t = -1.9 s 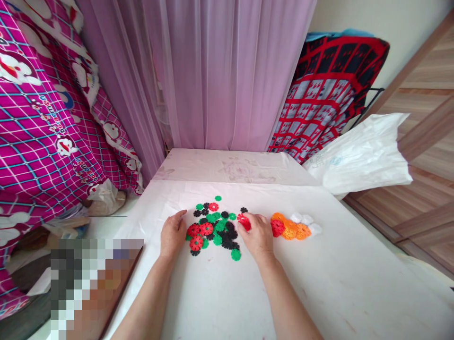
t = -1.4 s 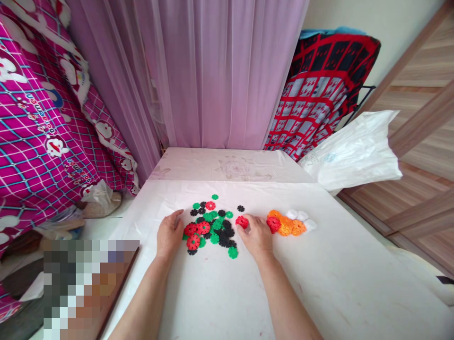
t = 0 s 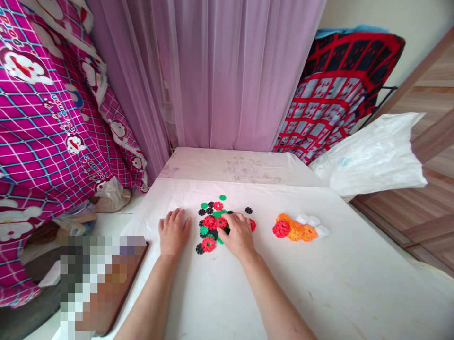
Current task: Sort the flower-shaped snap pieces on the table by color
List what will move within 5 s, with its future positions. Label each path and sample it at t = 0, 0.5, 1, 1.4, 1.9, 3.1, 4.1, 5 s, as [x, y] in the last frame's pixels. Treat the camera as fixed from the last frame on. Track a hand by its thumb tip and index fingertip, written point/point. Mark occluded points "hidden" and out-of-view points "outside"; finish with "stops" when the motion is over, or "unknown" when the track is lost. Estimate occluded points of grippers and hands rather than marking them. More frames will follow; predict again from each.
red flower snap piece: [221, 223] [251, 221] [250, 223] [251, 223] [250, 224] hidden hidden hidden
red flower snap piece: [210, 223] [210, 223] [210, 223] [210, 223] [210, 223] [251, 221] [250, 223] hidden
right hand: [222, 226]/[222, 218] [251, 225]/[254, 215] [250, 226]/[252, 217] [250, 227]/[252, 218] [217, 224]/[213, 219] [250, 225]/[254, 213] [250, 220]/[249, 211] [225, 207]/[227, 195]

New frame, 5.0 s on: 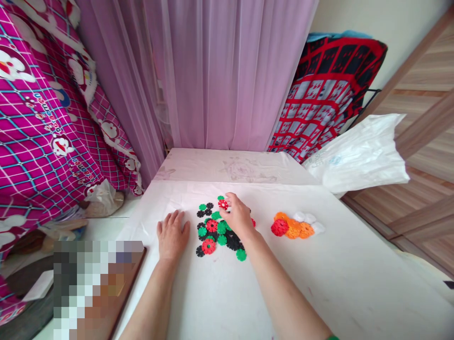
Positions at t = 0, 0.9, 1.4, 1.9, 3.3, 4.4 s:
red flower snap piece: [223, 204] [249, 221] [250, 221] [251, 221] hidden hidden
red flower snap piece: [211, 226] [211, 226] [211, 226] [211, 226] [249, 221] [249, 223]
right hand: [223, 208]/[225, 196] [248, 224]/[251, 210] [241, 226]/[236, 221] [224, 227]/[221, 224] [248, 223]/[251, 209] [208, 248]/[208, 240]

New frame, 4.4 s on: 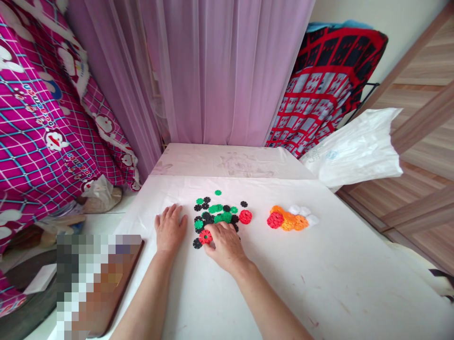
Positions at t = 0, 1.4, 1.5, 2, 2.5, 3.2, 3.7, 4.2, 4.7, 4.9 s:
red flower snap piece: [206, 237] [245, 215] [245, 215] hidden hidden hidden hidden hidden hidden hidden
stack of red flower snap pieces: [245, 217] [245, 217] [245, 217] [245, 217] [245, 217] [254, 208] [254, 208] [257, 209] [260, 211] [261, 211]
left hand: [184, 215]/[181, 207] [183, 215]/[181, 206] [185, 214]/[184, 205] [225, 206]/[231, 205] [198, 209]/[200, 205] stops
right hand: [205, 241]/[205, 233] [250, 233]/[245, 234] [246, 236]/[241, 235] [245, 233]/[239, 228] [242, 227]/[238, 229] [246, 221]/[245, 219] [244, 221]/[243, 211] unknown

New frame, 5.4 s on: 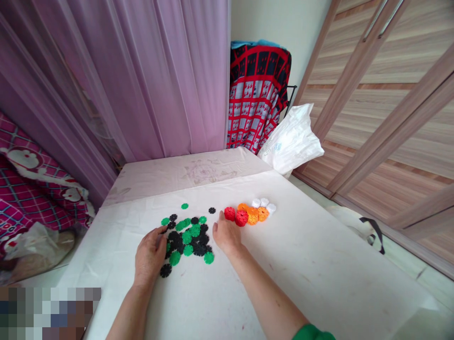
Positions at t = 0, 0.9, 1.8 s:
left hand: [164, 234]/[167, 227] [170, 265]/[158, 245] [199, 273]/[198, 250]
right hand: [217, 223]/[222, 212] [206, 249]/[207, 231] [215, 253]/[205, 249]

